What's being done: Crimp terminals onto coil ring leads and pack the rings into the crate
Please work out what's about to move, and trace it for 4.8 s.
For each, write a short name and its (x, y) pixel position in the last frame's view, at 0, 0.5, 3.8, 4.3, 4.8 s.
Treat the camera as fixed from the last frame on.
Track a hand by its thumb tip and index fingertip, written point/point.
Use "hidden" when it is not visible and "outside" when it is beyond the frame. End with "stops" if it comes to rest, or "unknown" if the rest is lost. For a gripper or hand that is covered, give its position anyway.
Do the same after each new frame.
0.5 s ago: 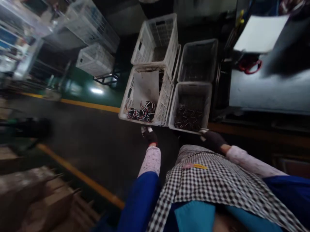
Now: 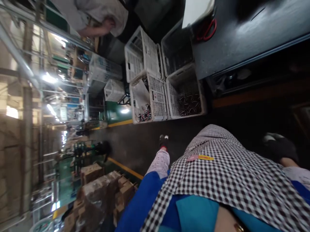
white paper notepad: (198, 10) (198, 10) hidden hidden (240, 16)
left hand: (171, 135)/(168, 134) (190, 121)/(189, 118) unknown
right hand: (264, 138)/(264, 135) (270, 132)/(264, 134) unknown

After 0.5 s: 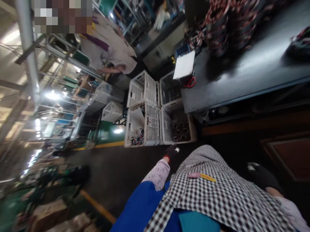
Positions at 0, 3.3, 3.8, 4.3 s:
white paper notepad: (185, 65) hidden hidden (210, 77)
white pen: hidden hidden (183, 60) (226, 58)

